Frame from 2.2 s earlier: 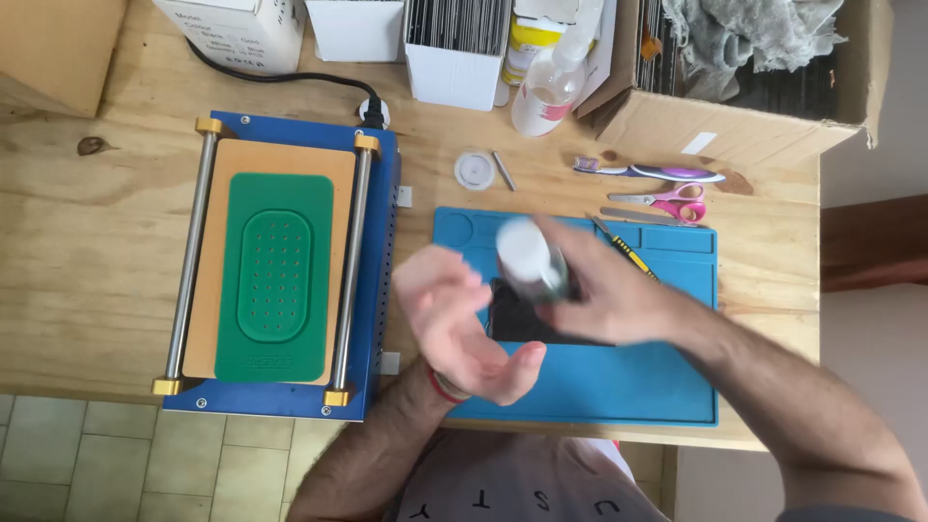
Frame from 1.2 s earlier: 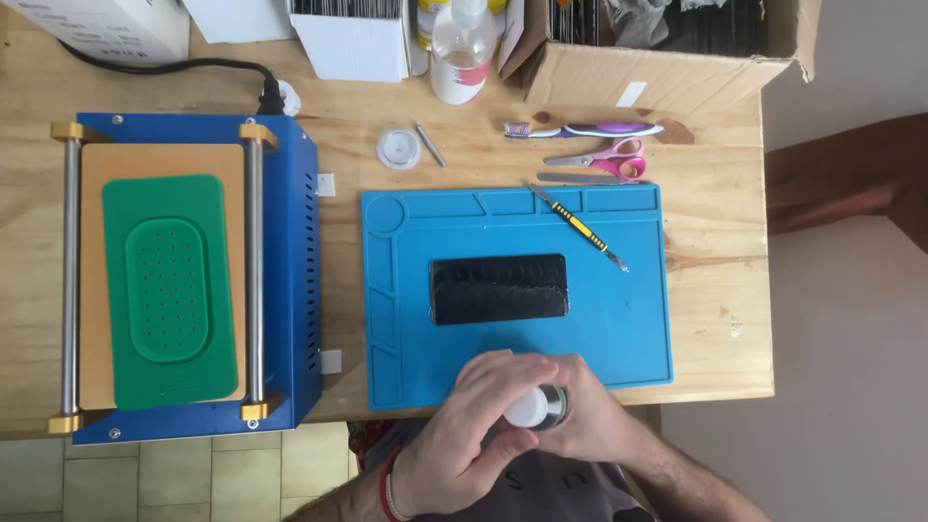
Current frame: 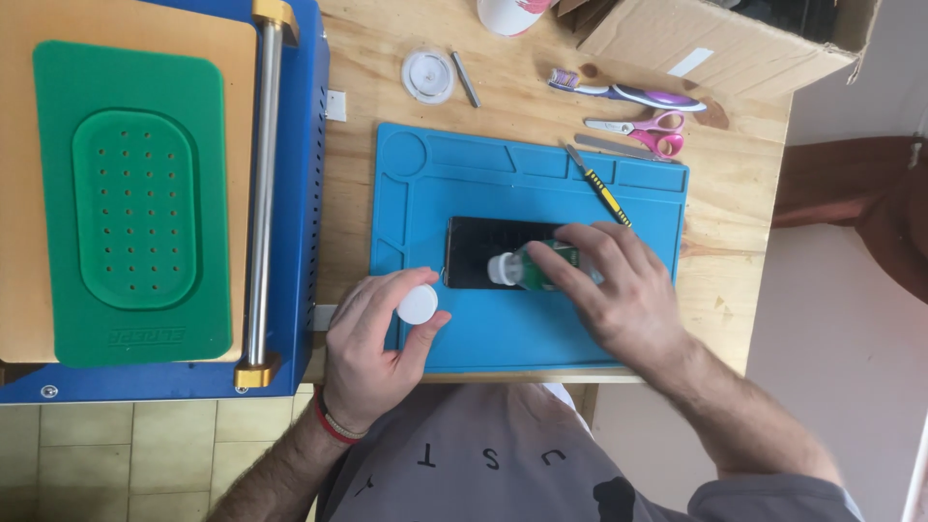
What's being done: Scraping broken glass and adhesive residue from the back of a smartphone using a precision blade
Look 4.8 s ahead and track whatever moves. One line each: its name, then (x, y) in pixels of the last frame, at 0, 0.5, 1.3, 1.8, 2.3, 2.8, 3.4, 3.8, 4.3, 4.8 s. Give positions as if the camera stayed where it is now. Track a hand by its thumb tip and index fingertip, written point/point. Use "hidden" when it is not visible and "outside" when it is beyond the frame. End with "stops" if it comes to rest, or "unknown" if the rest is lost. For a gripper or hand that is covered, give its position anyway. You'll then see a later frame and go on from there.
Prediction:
clear bottle with green label: (548, 265) (590, 278) (628, 319) (542, 379) (527, 381) (518, 376) (592, 386) (498, 195) (404, 3) (398, 23)
white bottle cap: (418, 303) (422, 301) (464, 345) (520, 390) (519, 367) (484, 367) (572, 380) (502, 244) (429, 101) outside
black cracked smartphone: (510, 249) (510, 249) (510, 249) (510, 249) (510, 249) (510, 249) (510, 249) (510, 249) (510, 249) (537, 265)
yellow and black double-ended scraper blade: (605, 194) (605, 194) (605, 194) (605, 194) (605, 194) (605, 194) (605, 194) (605, 194) (605, 194) (609, 215)
left hand: (448, 310)/(432, 274) (450, 308)/(438, 270) (491, 358)/(480, 314) (547, 413)/(545, 366) (526, 391)/(541, 360) (489, 380)/(509, 322) (629, 434)/(610, 340) (425, 54)/outside outside (548, 315)/(590, 221)
right hand: (577, 254)/(538, 250) (613, 266)/(581, 260) (605, 349)/(634, 291) (543, 420)/(523, 345) (553, 403)/(498, 365) (515, 413)/(505, 348) (549, 356)/(511, 410) (617, 493)/(556, 488) (682, 313)/(676, 299) (602, 223)/(617, 225)

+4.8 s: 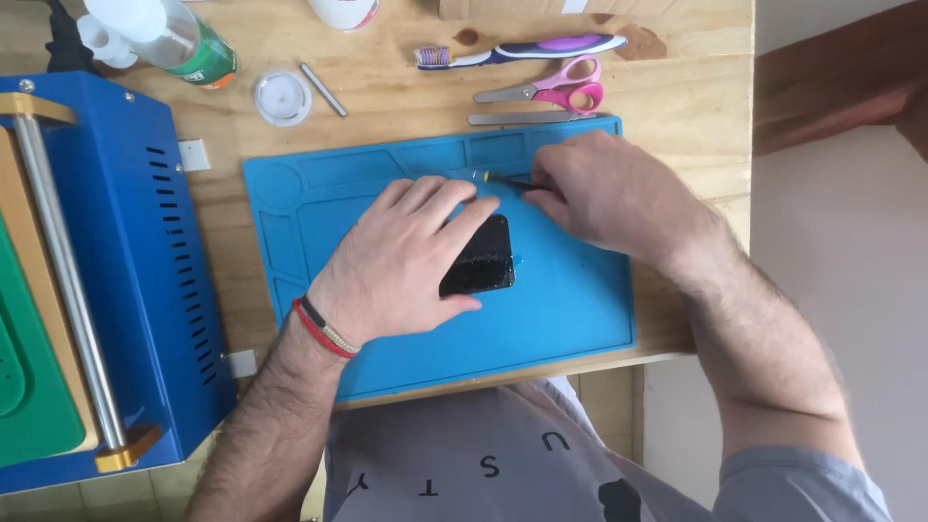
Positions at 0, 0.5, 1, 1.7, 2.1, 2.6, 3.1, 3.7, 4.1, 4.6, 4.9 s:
black cracked smartphone: (455, 260) (415, 239) (410, 239) stops
yellow and black double-ended scraper blade: (534, 186) (566, 144) (563, 197) (555, 199) (559, 190) (555, 194) (551, 198) (551, 198) (543, 214) (552, 206) (547, 202)
left hand: (476, 312)/(489, 204) (443, 273)/(478, 172) (462, 273)/(487, 196) (469, 285)/(470, 216) stops
right hand: (528, 196)/(551, 193) (538, 169)/(540, 165) (525, 228)/(536, 216) (507, 241)/(525, 229) (509, 225)/(533, 213) (505, 233)/(529, 220) (502, 239)/(524, 227) (502, 237)/(524, 225) (495, 257)/(516, 251) (500, 240)/(519, 240) (499, 243)/(519, 233)

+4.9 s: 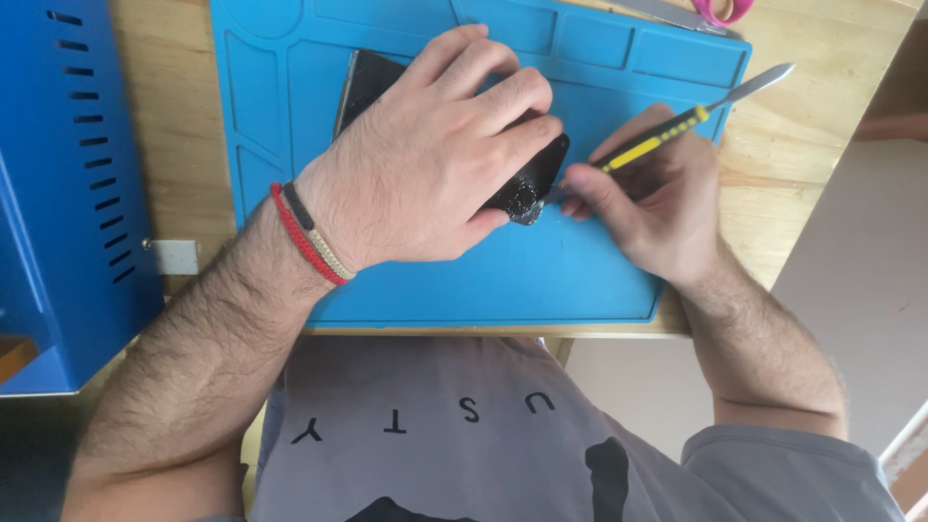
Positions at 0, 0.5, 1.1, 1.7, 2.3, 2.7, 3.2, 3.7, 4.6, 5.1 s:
yellow and black double-ended scraper blade: (660, 136) (653, 146) (705, 106) (677, 118) (651, 155) (651, 146) (635, 166) (659, 139) (629, 162) (634, 156)
left hand: (503, 222)/(541, 127) (505, 225)/(543, 131) (546, 219)/(561, 132) (518, 231)/(546, 135) (520, 221)/(537, 144) stops
right hand: (568, 175)/(592, 167) (563, 185)/(588, 176) (620, 131)/(643, 130) (585, 156)/(613, 152) (557, 188)/(583, 190) (561, 176)/(582, 191) (551, 204)/(575, 197) (567, 172)/(596, 167) (547, 202)/(566, 204) (550, 197)/(571, 202)

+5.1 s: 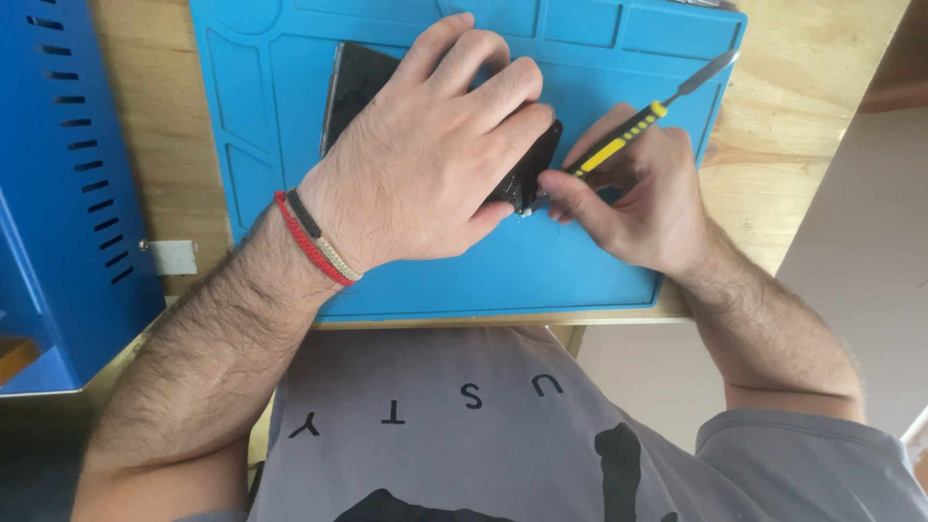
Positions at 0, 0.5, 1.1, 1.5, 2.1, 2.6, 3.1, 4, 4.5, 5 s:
yellow and black double-ended scraper blade: (625, 135) (641, 123) (631, 137) (638, 130) (645, 121) (652, 113) (630, 133) (629, 132) (654, 108) (649, 108)
right hand: (541, 181)/(564, 186) (550, 164)/(575, 167) (545, 178)/(565, 206) (546, 175)/(568, 203) (555, 163)/(576, 187) (559, 154)/(584, 149) (547, 179)/(569, 173) (547, 165)/(571, 175) (558, 147)/(592, 140) (554, 148)/(587, 144)

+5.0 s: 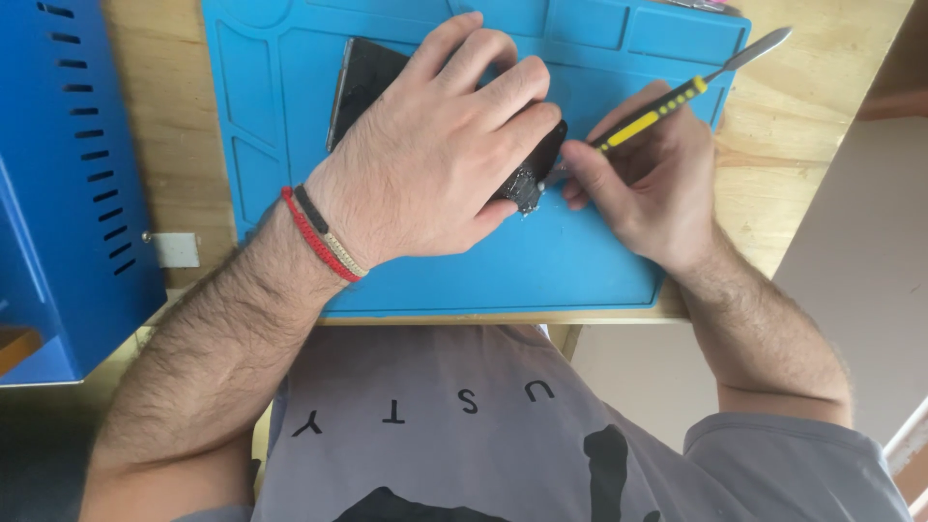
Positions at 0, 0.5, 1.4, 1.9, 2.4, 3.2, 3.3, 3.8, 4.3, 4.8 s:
yellow and black double-ended scraper blade: (657, 110) (648, 125) (660, 108) (729, 81) (794, 94) (676, 98) (645, 125) (649, 128) (664, 113) (661, 113)
left hand: (513, 210)/(525, 126) (511, 207)/(529, 127) (514, 203)/(528, 124) (565, 246)/(554, 131) (525, 319)/(547, 227) (511, 211)/(542, 117) stops
right hand: (562, 147)/(595, 144) (553, 163)/(575, 169) (562, 144)/(590, 146) (645, 110)/(658, 119) (689, 136)/(700, 125) (580, 132)/(613, 124) (557, 171)/(586, 159) (558, 165)/(580, 170) (568, 145)/(600, 139) (568, 147)/(597, 143)

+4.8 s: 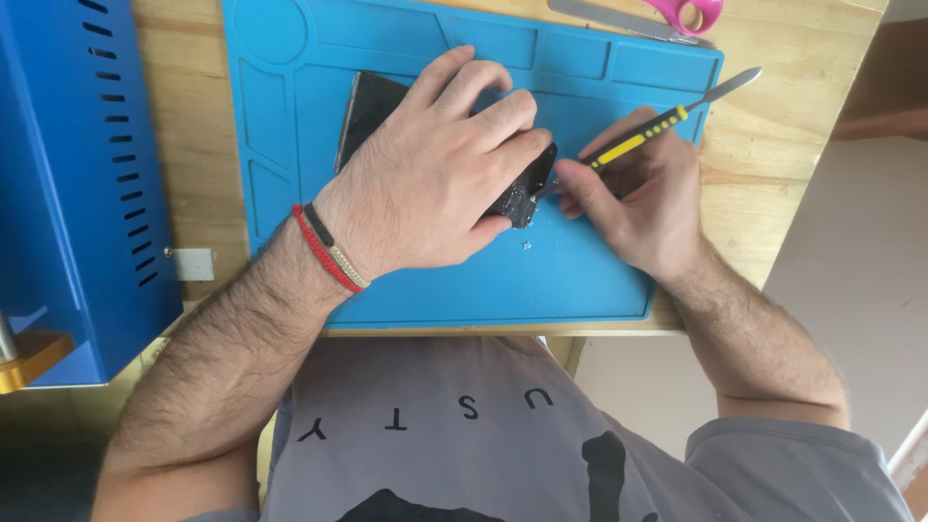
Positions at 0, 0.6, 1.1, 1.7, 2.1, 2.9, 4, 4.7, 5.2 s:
yellow and black double-ended scraper blade: (642, 135) (639, 140) (644, 134) (619, 160) (632, 148) (645, 135) (627, 151) (618, 159) (638, 140)
right hand: (558, 166)/(585, 162) (555, 171)/(581, 167) (557, 164)/(586, 161) (545, 189)/(567, 190) (549, 177)/(575, 173) (559, 166)/(590, 155) (544, 186)/(567, 183) (539, 198)/(560, 205) (552, 172)/(582, 166)

